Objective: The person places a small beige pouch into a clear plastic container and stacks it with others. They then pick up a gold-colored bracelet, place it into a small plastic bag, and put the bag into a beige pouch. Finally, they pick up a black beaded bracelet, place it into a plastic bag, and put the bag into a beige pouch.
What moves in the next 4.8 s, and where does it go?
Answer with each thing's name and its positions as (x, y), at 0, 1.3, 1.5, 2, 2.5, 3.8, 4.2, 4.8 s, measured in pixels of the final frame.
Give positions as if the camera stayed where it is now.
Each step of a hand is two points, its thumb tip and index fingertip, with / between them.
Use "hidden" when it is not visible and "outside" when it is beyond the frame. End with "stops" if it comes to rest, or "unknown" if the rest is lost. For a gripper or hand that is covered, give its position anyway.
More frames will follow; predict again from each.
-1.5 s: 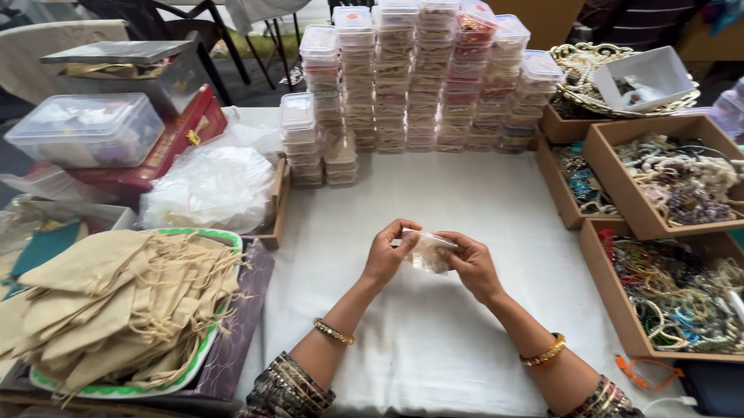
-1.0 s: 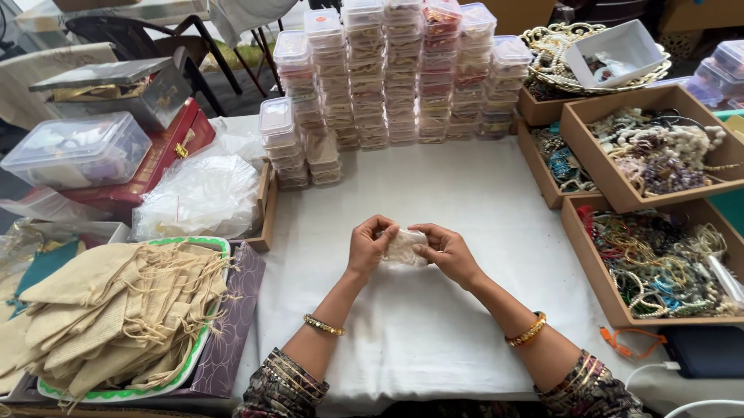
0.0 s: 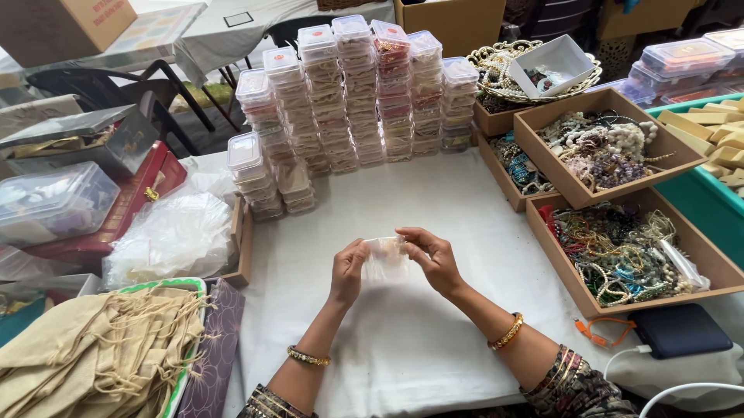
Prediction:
small clear plastic bag with gold bracelet: (384, 258) (389, 263) (387, 262) (382, 253) (383, 252) (386, 269) (393, 253) (401, 234)
beige drawstring pouch: hidden hidden hidden hidden hidden (71, 318) (85, 194) (367, 236)
left hand: (370, 247)/(380, 257) (365, 258)/(379, 257) (371, 248)/(379, 242) (367, 249)/(372, 242) (378, 261)/(372, 240) (81, 332)/(66, 335) (97, 218)/(96, 230) (373, 248)/(369, 250)
right hand: (404, 246)/(398, 231) (408, 247)/(403, 250) (408, 246)/(401, 250) (389, 255)/(386, 245) (396, 253)/(385, 235) (392, 266)/(391, 260) (400, 254)/(398, 248) (414, 233)/(411, 223)

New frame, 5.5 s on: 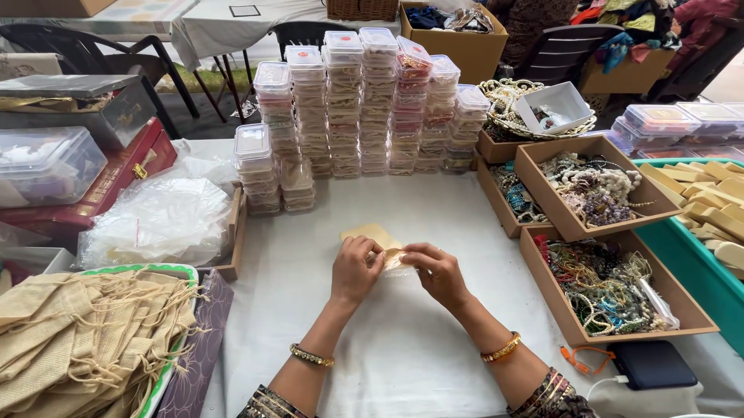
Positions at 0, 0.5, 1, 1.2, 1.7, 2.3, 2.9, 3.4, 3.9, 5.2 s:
beige drawstring pouch: (372, 242) (372, 247) (355, 259) (380, 262) (402, 264) (398, 273) (389, 276) (392, 276) (392, 280) (405, 282)
left hand: (384, 255)/(378, 255) (387, 259)/(389, 250) (395, 264)/(396, 259) (399, 264)/(394, 244) (399, 260)/(402, 250) (393, 259)/(394, 253) (385, 251)/(384, 250) (384, 247)/(381, 246) (394, 254)/(390, 254) (385, 271)/(395, 267)
right hand: (412, 262)/(402, 260) (419, 252)/(411, 244) (406, 261)/(404, 250) (408, 259)/(416, 242) (413, 256)/(418, 247) (413, 258)/(416, 255) (391, 292)/(398, 264) (401, 277)/(406, 259) (400, 282)/(406, 274) (418, 265)/(414, 263)

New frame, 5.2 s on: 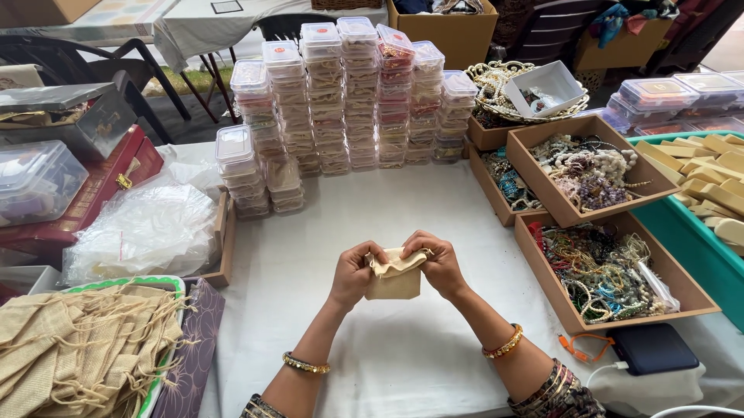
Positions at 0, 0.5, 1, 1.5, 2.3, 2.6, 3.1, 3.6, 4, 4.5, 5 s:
beige drawstring pouch: (394, 276) (387, 275) (391, 268) (394, 276) (393, 263) (393, 257) (390, 258) (372, 242) (370, 234) (384, 246) (393, 258)
left hand: (374, 266)/(383, 262) (367, 260)/(372, 254) (380, 258)/(381, 248) (376, 270)/(390, 263) (370, 256)/(387, 267) (371, 247)/(376, 243) (376, 254)/(373, 255) (364, 242)/(358, 240) (358, 239)/(347, 231) (370, 245)/(367, 227) (383, 255)/(384, 250)
right hand: (407, 258)/(402, 257) (390, 273)/(379, 257) (399, 253)/(395, 245) (407, 258)/(402, 256) (400, 251)/(394, 244) (400, 247)/(396, 239) (391, 256)/(389, 244) (386, 266)/(369, 249) (387, 259)/(396, 238) (396, 254)/(393, 246) (396, 253)/(395, 242)

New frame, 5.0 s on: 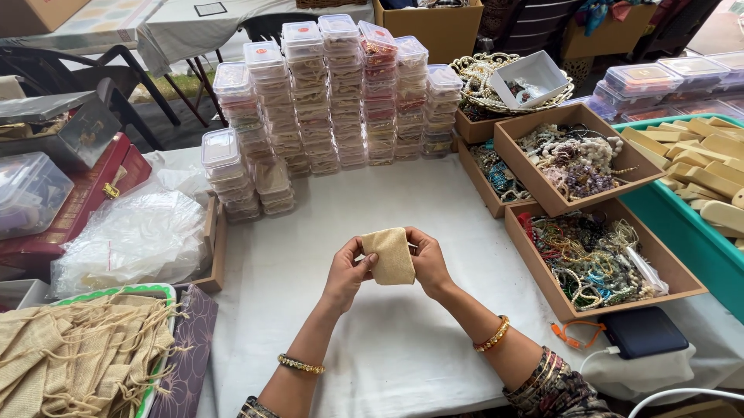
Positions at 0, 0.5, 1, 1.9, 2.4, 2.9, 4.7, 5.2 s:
beige drawstring pouch: (388, 255) (391, 252) (390, 252) (395, 246) (398, 250) (385, 256) (406, 248) (426, 230)
small clear plastic lidded container: hidden hidden hidden hidden hidden hidden (108, 257) (368, 266)
left hand: (378, 253)/(379, 247) (375, 251)/(377, 244) (379, 252)/(369, 241) (387, 263)/(382, 241) (372, 303)/(371, 263) outside (124, 380)/(96, 335) (337, 268)/(339, 235)
right hand: (391, 251)/(390, 240) (389, 251)/(387, 221) (379, 261)/(375, 251) (388, 250)/(385, 240) (390, 251)/(389, 242) (380, 259)/(380, 247) (396, 253)/(397, 243) (429, 234)/(426, 229)

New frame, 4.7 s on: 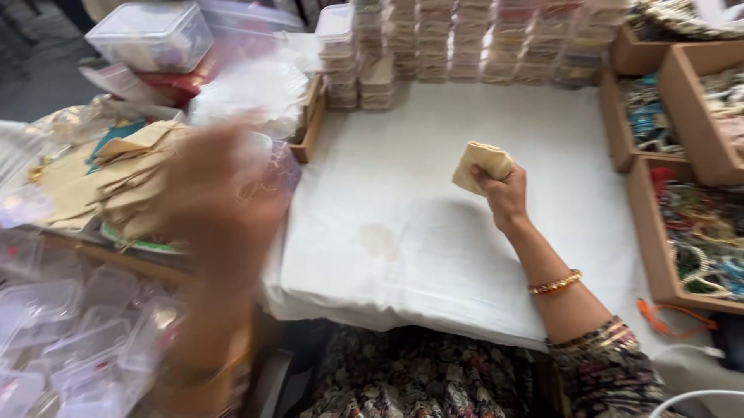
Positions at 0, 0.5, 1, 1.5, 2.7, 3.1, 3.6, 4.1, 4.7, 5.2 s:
beige drawstring pouch: (481, 166) (508, 156) (461, 160) (429, 188) (427, 200) (426, 204) (430, 207) stops
small clear plastic lidded container: (246, 75) (440, 175) (432, 189) (430, 186) (426, 196) (426, 198) (429, 198) stops
left hand: (241, 177)/(231, 130) (411, 169)/(421, 138) (425, 208)/(415, 168) (421, 186)/(419, 178) (418, 198)/(422, 181) (413, 231)/(422, 184) (418, 225)/(420, 193) (420, 210)/(426, 191) (411, 206)/(426, 198) (407, 209)/(422, 195)
right hand: (470, 168)/(474, 159) (510, 160)/(509, 156) (465, 167)/(472, 148) (432, 198)/(431, 181) (429, 225)/(437, 183) (433, 237)/(436, 189) (433, 238)/(437, 193) (432, 233)/(434, 195) (435, 220)/(442, 194) (465, 174)/(466, 170)

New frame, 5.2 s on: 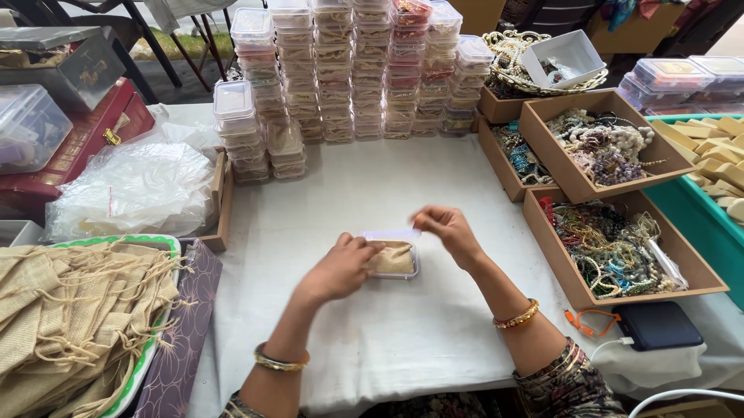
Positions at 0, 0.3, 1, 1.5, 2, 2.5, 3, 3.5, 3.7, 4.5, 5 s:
beige drawstring pouch: (392, 259) (385, 259) (388, 259) (368, 247) (373, 250) (294, 157) hidden hidden hidden hidden hidden
small clear plastic lidded container: (391, 255) (385, 259) (389, 259) (370, 247) (375, 250) (295, 157) (298, 130) (292, 127) stops
left hand: (366, 268)/(376, 249) (335, 244)/(333, 245) (367, 290)/(379, 241) (357, 279)/(359, 237) (360, 285)/(365, 238) (309, 185)/(290, 161) (303, 146)/(289, 136) (402, 211)/(406, 212) outside outside outside
right hand: (416, 221)/(413, 216) (399, 274)/(401, 260) (401, 288)/(383, 232) (395, 273)/(386, 249) (395, 262)/(394, 250) (401, 245)/(396, 223) (401, 252)/(397, 241) (401, 253)/(397, 245) (401, 251)/(396, 244) (399, 246)/(393, 235) (402, 249)/(394, 236)

